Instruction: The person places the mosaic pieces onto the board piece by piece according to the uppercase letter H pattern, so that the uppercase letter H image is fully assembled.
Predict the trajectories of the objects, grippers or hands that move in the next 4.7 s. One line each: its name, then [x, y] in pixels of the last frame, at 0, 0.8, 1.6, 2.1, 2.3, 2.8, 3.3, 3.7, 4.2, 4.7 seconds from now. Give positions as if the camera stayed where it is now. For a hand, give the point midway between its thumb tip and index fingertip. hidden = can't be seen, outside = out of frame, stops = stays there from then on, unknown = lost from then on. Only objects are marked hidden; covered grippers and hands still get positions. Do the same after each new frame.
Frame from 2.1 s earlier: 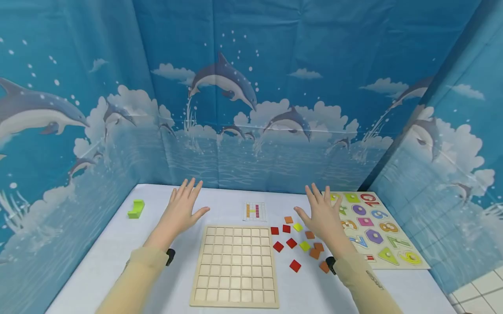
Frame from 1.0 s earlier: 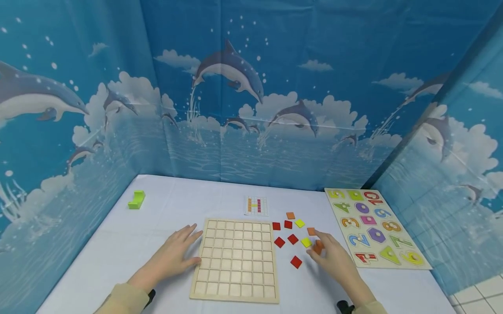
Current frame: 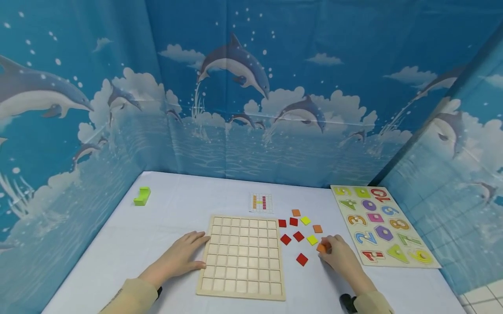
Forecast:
orange square tile: [321, 248] [322, 251] [250, 228] [229, 229] stops
right hand: [329, 250] [330, 254] [257, 230] [235, 232] [234, 233] [233, 231] [233, 231] [260, 230] [327, 245] [339, 255]

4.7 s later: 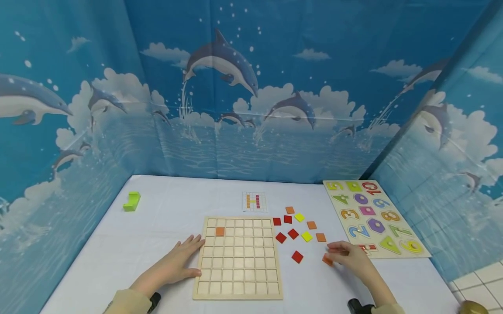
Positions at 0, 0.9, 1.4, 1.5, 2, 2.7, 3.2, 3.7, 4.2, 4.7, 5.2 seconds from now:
orange square tile: [328, 260] [327, 258] [321, 255] [313, 252] [258, 237] [223, 236] [219, 240] stops
right hand: [333, 250] [333, 258] [327, 255] [319, 252] [264, 238] [230, 235] [228, 238] [228, 240] [251, 233] [311, 230] [330, 230]

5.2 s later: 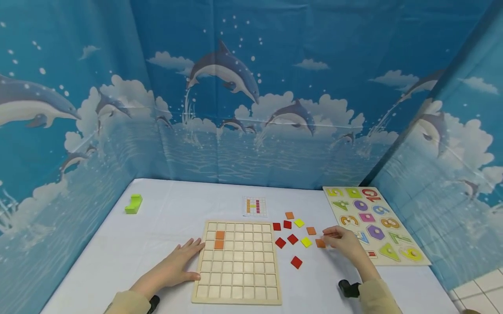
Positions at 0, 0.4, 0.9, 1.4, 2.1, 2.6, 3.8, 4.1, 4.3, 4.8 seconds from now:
orange square tile: [321, 243] [320, 243] [320, 243] [322, 245] [313, 241] [260, 241] [218, 255] stops
right hand: [330, 236] [326, 239] [324, 242] [328, 246] [322, 241] [270, 241] [226, 253] [226, 254] [226, 254] [230, 253]

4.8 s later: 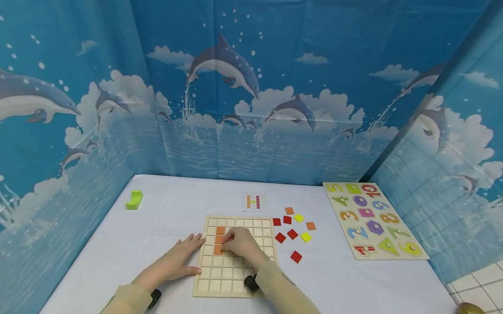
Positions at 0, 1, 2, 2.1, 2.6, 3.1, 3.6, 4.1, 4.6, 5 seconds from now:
orange square tile: [310, 226] [310, 226] [310, 225] [310, 225] [312, 226] [313, 227] [298, 227] [241, 244] [218, 258] [217, 260]
right hand: [230, 247] [315, 220] [317, 224] [317, 224] [317, 227] [319, 228] [304, 227] [248, 245] [227, 258] [226, 259]

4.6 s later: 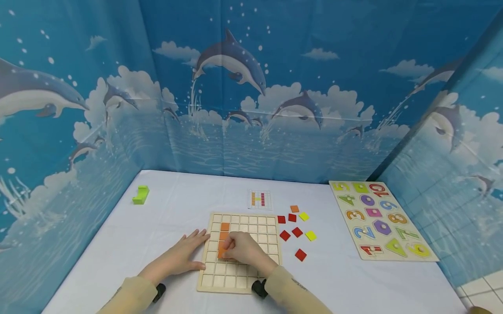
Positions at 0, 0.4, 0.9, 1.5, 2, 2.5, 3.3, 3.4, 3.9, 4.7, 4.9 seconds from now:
right hand: [231, 254] [230, 255] [230, 255] [237, 250] [285, 211] [301, 206] [300, 207] [300, 207] [303, 211] [307, 206] [303, 206]

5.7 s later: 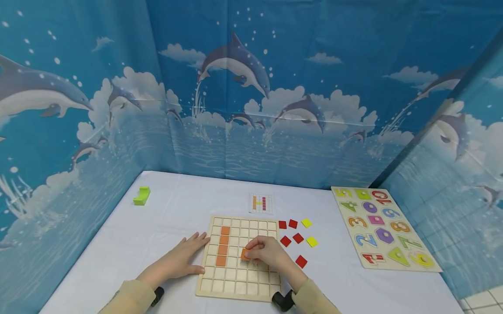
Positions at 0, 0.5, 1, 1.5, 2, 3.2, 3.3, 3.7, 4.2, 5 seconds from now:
orange square tile: [246, 254] [222, 270] stops
yellow square tile: [312, 242] [312, 242] [312, 242] [312, 242] [312, 242] [311, 241] [311, 240] [311, 240] [305, 236] [241, 245]
right hand: [252, 252] [230, 269] [228, 272] [231, 269] [282, 241] [321, 240] [321, 241] [320, 243] [314, 238] [250, 242]

